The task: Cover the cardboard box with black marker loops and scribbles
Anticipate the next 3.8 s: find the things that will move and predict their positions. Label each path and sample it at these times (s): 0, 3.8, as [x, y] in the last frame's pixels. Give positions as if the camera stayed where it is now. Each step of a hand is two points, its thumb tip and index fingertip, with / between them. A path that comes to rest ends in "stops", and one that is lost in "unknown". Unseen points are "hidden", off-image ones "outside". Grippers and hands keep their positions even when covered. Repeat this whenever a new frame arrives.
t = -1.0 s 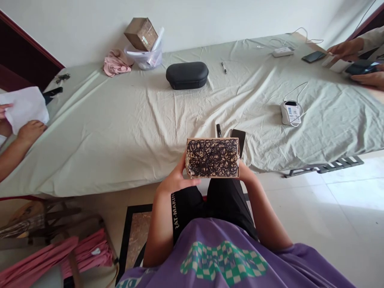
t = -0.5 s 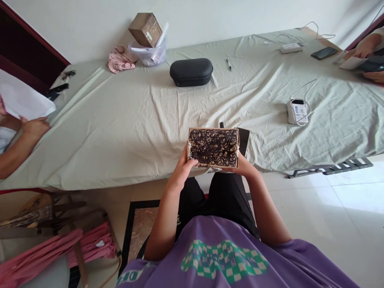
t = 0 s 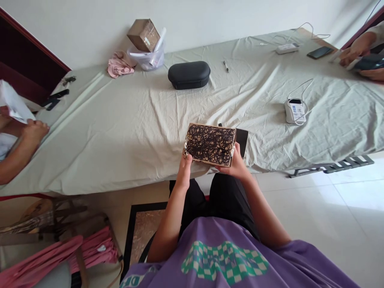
left hand: [191, 154]/[189, 143] [207, 158]/[195, 144]

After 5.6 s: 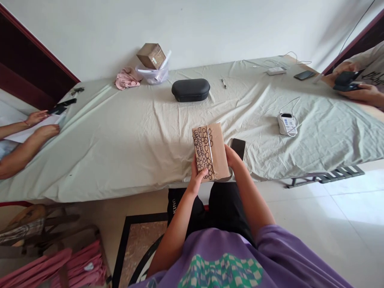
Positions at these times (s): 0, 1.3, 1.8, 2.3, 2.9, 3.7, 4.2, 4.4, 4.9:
black marker: hidden [236, 149] [228, 150] [247, 151] [244, 152] [231, 153] [227, 154] [226, 155] hidden

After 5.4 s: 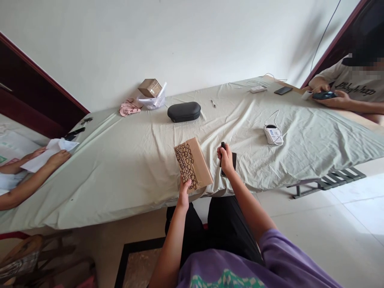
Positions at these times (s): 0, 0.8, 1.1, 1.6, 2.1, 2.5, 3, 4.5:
black smartphone with light rim: [231, 163] [231, 163] [231, 163] [231, 163] [231, 163] [228, 162] [225, 157] [217, 166]
black marker cap: hidden [216, 150] [217, 149] [214, 152] [209, 146] [216, 151] stops

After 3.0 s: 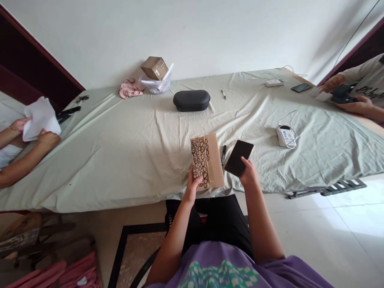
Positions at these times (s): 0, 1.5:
black smartphone with light rim: [239, 158] [232, 169]
right hand: [240, 156]/[239, 155] [242, 162]/[228, 164]

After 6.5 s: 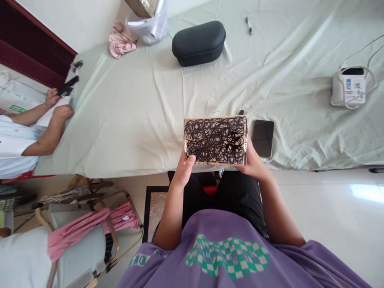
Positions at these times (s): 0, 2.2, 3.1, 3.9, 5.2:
cardboard box with black scribbles: [215, 141] [207, 123] [212, 126] stops
black marker: [241, 113] [264, 93] [232, 131] [241, 145] [238, 143]
left hand: [191, 154]/[193, 138] [189, 130]/[200, 130] [194, 131]/[198, 125] [199, 146]/[193, 124] [204, 152]/[196, 131]
right hand: [227, 164]/[243, 128] [255, 101]/[259, 98] [220, 123]/[214, 117] [223, 136]/[221, 135] [221, 134]/[222, 138]

